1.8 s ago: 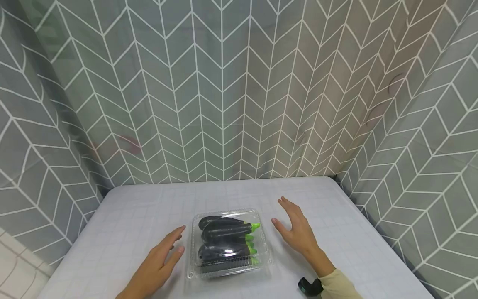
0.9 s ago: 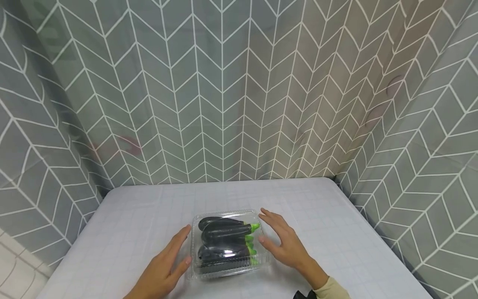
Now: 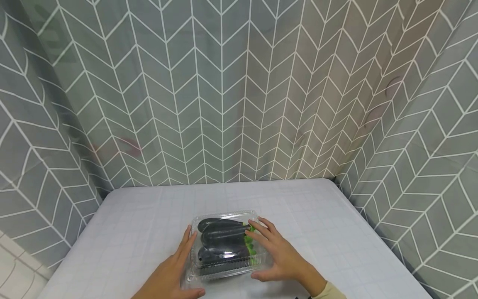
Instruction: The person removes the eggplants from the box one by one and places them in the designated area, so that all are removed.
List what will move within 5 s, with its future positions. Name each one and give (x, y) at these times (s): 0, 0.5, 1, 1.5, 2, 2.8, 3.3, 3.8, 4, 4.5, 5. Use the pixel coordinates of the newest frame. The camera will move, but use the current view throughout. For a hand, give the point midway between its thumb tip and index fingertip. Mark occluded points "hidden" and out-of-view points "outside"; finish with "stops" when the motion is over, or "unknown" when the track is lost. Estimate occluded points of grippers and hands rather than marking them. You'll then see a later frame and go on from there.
left hand: (199, 263) (198, 259) (199, 259) (199, 259) (200, 260) (200, 260) (200, 256) (196, 254) (194, 252) stops
right hand: (247, 255) (245, 256) (246, 257) (247, 260) (249, 261) (255, 256) (253, 254) (254, 248) (254, 248) (256, 249) (257, 240)

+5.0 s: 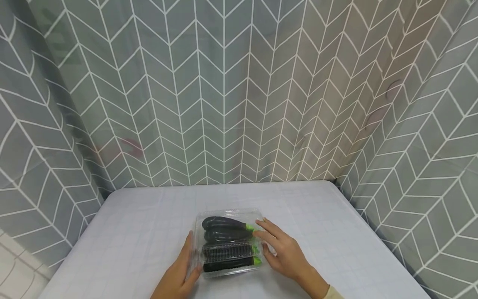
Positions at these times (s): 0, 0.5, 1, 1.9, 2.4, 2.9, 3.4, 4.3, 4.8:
clear plastic clamshell box lid: (229, 236) (233, 223) (232, 209) (232, 200) (230, 195) (229, 189) (227, 200) stops
right hand: (258, 240) (264, 221) (263, 214) (260, 215) (260, 215) (259, 216) (259, 218) (260, 218) (250, 225)

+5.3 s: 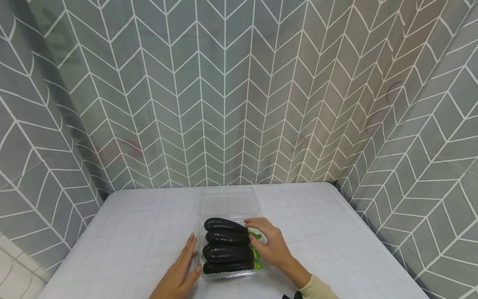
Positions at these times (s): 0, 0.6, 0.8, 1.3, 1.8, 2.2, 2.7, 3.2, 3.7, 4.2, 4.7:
dark purple eggplant: (229, 252) (229, 252) (228, 252) (229, 253) (229, 253) (229, 252) (229, 251) (230, 249) (235, 237) (245, 227) (253, 215)
right hand: (245, 232) (236, 251) (235, 254) (233, 257) (233, 257) (232, 258) (233, 255) (236, 249) (240, 240) (247, 229) (256, 218)

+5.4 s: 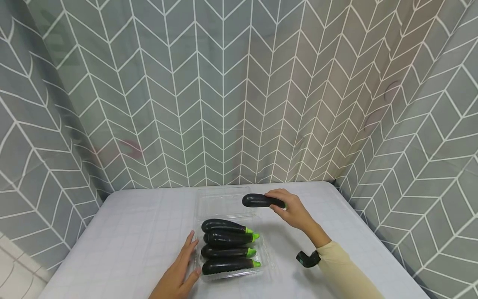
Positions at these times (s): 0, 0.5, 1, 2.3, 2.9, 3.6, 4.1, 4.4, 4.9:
dark purple eggplant: (264, 201) (267, 196) (270, 191) (274, 190) (272, 195) stops
right hand: (266, 203) (270, 197) (274, 191) (279, 190) (276, 194) (277, 196) (278, 198) (278, 195) (274, 194)

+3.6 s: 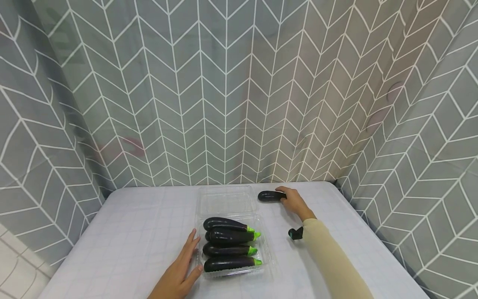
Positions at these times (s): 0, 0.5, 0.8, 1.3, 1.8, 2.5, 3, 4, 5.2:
right hand: (278, 195) (279, 197) (279, 195) (275, 193) (270, 196) (257, 212) (250, 222) (241, 239) (239, 241)

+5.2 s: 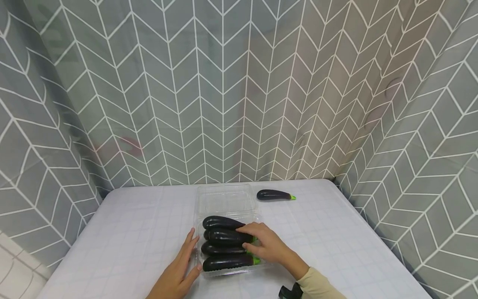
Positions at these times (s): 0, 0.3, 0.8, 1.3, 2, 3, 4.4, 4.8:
dark purple eggplant: (229, 237) (229, 237) (229, 237) (230, 236) (234, 231) (237, 226) (250, 219) (254, 215)
right hand: (238, 240) (237, 242) (238, 237) (236, 238) (239, 231) (243, 229) (255, 222) (260, 219)

